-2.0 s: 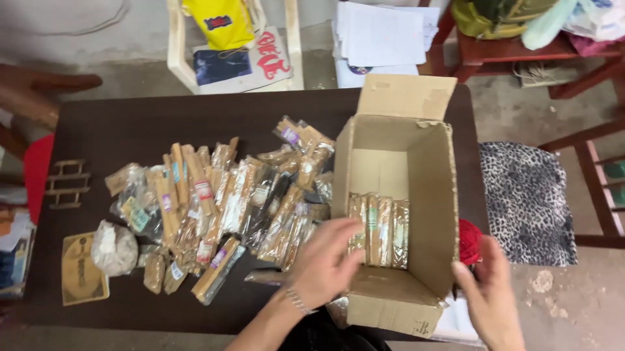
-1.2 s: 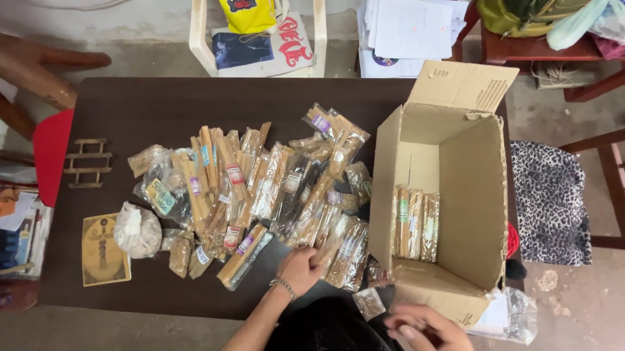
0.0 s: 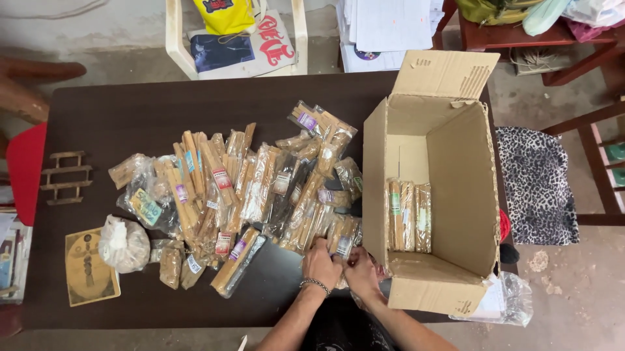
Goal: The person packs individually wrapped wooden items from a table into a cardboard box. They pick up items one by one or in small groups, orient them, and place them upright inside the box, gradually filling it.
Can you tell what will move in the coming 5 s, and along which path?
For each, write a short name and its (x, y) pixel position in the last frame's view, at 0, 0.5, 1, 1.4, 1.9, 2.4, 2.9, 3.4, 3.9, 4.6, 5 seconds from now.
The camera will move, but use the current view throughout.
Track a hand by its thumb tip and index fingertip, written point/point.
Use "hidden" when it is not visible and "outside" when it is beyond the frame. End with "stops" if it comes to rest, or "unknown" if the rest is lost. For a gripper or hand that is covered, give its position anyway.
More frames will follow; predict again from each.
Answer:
wrapped wooden sticks with purple label: (334, 249) (337, 257) (331, 272) (322, 279) (312, 294) (316, 294) (316, 296) (353, 254) (435, 190) (418, 211) (416, 222)
wrapped wooden sticks with dark label: (347, 244) (349, 248) (347, 252) (339, 257) (331, 278) (445, 226) (407, 213) (419, 218) hidden hidden hidden
left hand: (332, 259)/(329, 251) (326, 252)/(323, 251) (335, 259)/(334, 256) (326, 272)/(325, 266) (326, 292)/(323, 279) (337, 307)/(335, 284) (331, 310)/(331, 286) (371, 260)/(369, 254) (441, 190)/(433, 187) (439, 210)/(417, 197) (429, 224)/(422, 191)
right hand: (339, 258)/(348, 255) (345, 259)/(349, 256) (340, 276)/(347, 259) (334, 288)/(336, 266) (329, 285)/(327, 290) (432, 238)/(419, 238) (409, 215)/(404, 207) (420, 219)/(416, 222) (601, 279)/(593, 276) (518, 308)/(511, 302) (502, 313)/(495, 307)

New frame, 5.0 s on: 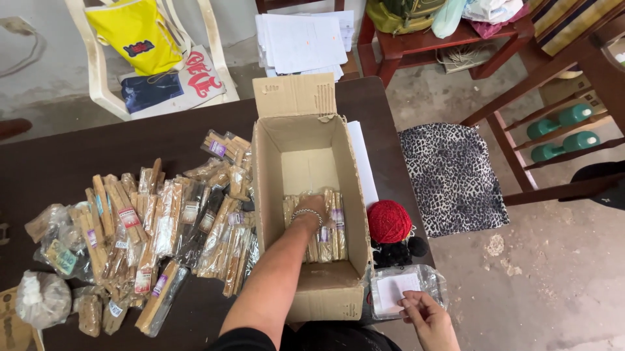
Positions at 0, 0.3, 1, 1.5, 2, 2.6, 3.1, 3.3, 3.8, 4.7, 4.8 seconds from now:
slim wooden stick pack with purple label: hidden hidden hidden hidden (255, 262) (251, 277) (252, 284) (252, 287) (202, 293) (186, 267) (231, 233)
clear-wrapped wooden stick pack: hidden hidden hidden hidden (264, 258) (258, 271) (256, 276) (255, 281) (223, 278) (281, 235) (335, 234)
wrapped wooden sticks with blue label: hidden hidden hidden hidden (235, 252) (232, 266) (240, 273) (240, 281) (209, 302) (315, 259) (366, 259)
left hand: (333, 227)/(327, 196) (334, 224)/(320, 200) (332, 228)/(338, 191) (216, 191)/(211, 177) (236, 274)/(222, 278) (237, 294)/(226, 297) (236, 305)/(227, 280) (237, 317)/(237, 300) (209, 343)/(186, 310) (206, 296)/(199, 260) (224, 237)/(226, 242)
right hand: (406, 302)/(403, 297) (409, 299)/(406, 294) (406, 300)/(403, 293) (374, 319)/(370, 306) (252, 295)/(263, 261) (244, 285)/(269, 280) (239, 287)/(250, 283) (244, 294)/(246, 294) (199, 321)/(201, 309) (287, 278)/(295, 270) (331, 274)/(339, 251)

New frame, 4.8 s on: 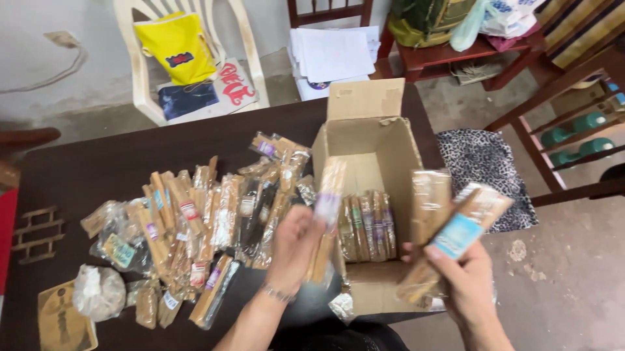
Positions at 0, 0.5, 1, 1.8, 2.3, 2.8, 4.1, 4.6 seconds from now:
slim wooden stick pack with purple label: (326, 216) (392, 218) (398, 223) stops
clear-wrapped wooden stick pack: (430, 214) (505, 240) (515, 243) (411, 211) (442, 206) (386, 185) (354, 224) (353, 224)
wrapped wooden sticks with blue label: (456, 239) (529, 269) (541, 271) (431, 227) (453, 207) (496, 216) (453, 226) (446, 228)
clear-wrapped wooden stick pack: hidden (532, 239) (546, 235) (501, 217) (473, 206) (514, 217) (480, 227) (470, 233)
left hand: (326, 218)/(322, 224) (396, 216)/(390, 221) (392, 219)/(388, 182) (417, 191)/(404, 191) (442, 169)/(427, 166) (393, 196)/(390, 186) (364, 203)/(358, 203) (388, 230)/(378, 234)
right hand: (426, 252)/(427, 233) (504, 275)/(489, 261) (514, 276)/(498, 264) (419, 233)/(413, 225) (461, 216)/(439, 214) (502, 219)/(495, 205) (455, 237)/(452, 220) (445, 241)/(445, 221)

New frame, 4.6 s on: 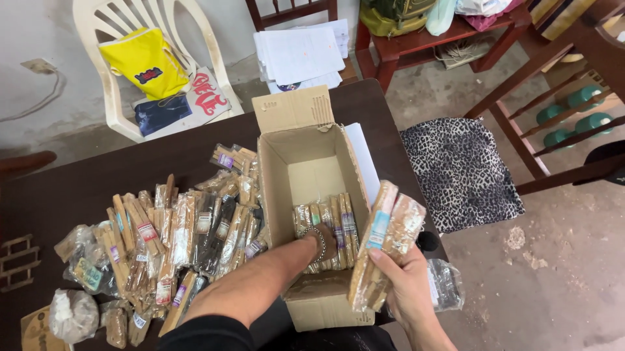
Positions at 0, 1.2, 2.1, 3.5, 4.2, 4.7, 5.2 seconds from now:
wrapped wooden sticks with blue label: (376, 239) (358, 211) (309, 226) (316, 214) (316, 234) stops
clear-wrapped wooden stick pack: (398, 244) (375, 212) (334, 224) (394, 241) (358, 230) (321, 217) (324, 231)
left hand: (342, 237)/(334, 242) (299, 206)/(302, 200) (294, 208)/(306, 196) (321, 200)/(322, 175) (323, 174)/(321, 183) (316, 181)/(324, 165) (325, 197)/(332, 192)
right hand: (371, 255)/(376, 231) (358, 222)/(358, 211) (313, 240)/(325, 220) (392, 233)/(385, 224) (350, 228)/(346, 212) (351, 206)/(297, 214) (365, 277)/(343, 256)

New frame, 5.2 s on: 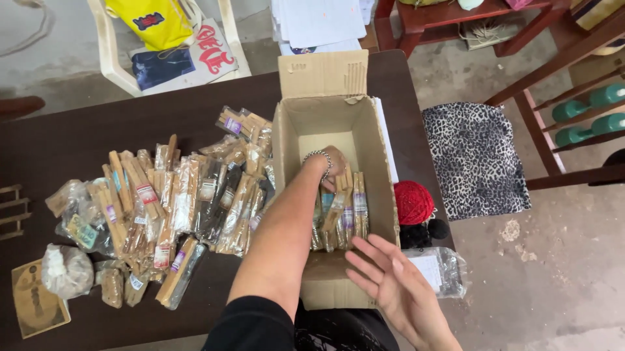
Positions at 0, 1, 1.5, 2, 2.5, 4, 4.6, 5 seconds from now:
wrapped black stick pack: (206, 196) (206, 196) (206, 196) (206, 196) (194, 204) (228, 128) (316, 218) (315, 222)
wrapped black stick pack: (228, 195) (228, 195) (228, 195) (228, 195) (218, 219) (458, 290) (459, 296) (437, 287)
left hand: (341, 172)/(347, 167) (333, 192)/(340, 172) (366, 193)/(358, 153) (201, 242)/(184, 232) (206, 246)/(201, 238) (236, 151)/(232, 126) (328, 206)/(334, 204) (317, 179)/(322, 174)
right hand: (394, 261)/(369, 237) (436, 276)/(408, 260) (425, 292)/(395, 271) outside/(260, 327) (228, 231)/(221, 236) (467, 295)/(464, 264) (469, 304)/(457, 281) (488, 305)/(450, 255)

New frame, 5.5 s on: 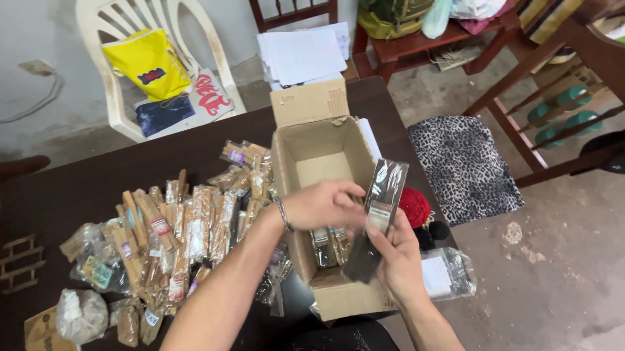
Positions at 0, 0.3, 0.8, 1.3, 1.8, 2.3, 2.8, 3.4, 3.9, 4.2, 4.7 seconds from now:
wrapped black stick pack: (378, 219) (373, 201) (329, 196) (336, 231) (328, 241) (318, 230) (318, 230) (318, 230) hidden hidden hidden
slim wrapped black stick pack: hidden hidden hidden hidden hidden hidden (235, 217) (236, 223) (214, 286) (216, 284) (297, 209)
left hand: (369, 221)/(367, 197) (331, 228)/(345, 197) (324, 164)/(330, 156) (334, 197)/(331, 192) (325, 208)/(330, 197) (238, 193)/(247, 192) (240, 240)/(236, 235) (245, 245)/(237, 228) (211, 294)/(215, 280) (172, 286)/(168, 272) (212, 271)/(189, 239)
right hand: (369, 228)/(375, 207) (381, 198)/(386, 182) (333, 229)/(347, 216) (344, 260)/(351, 238) (390, 270)/(386, 247) (370, 291)/(364, 270) (301, 306)/(290, 285) (239, 294)/(235, 288) (250, 263)/(225, 300) (217, 299)/(211, 284) (292, 233)/(294, 220)

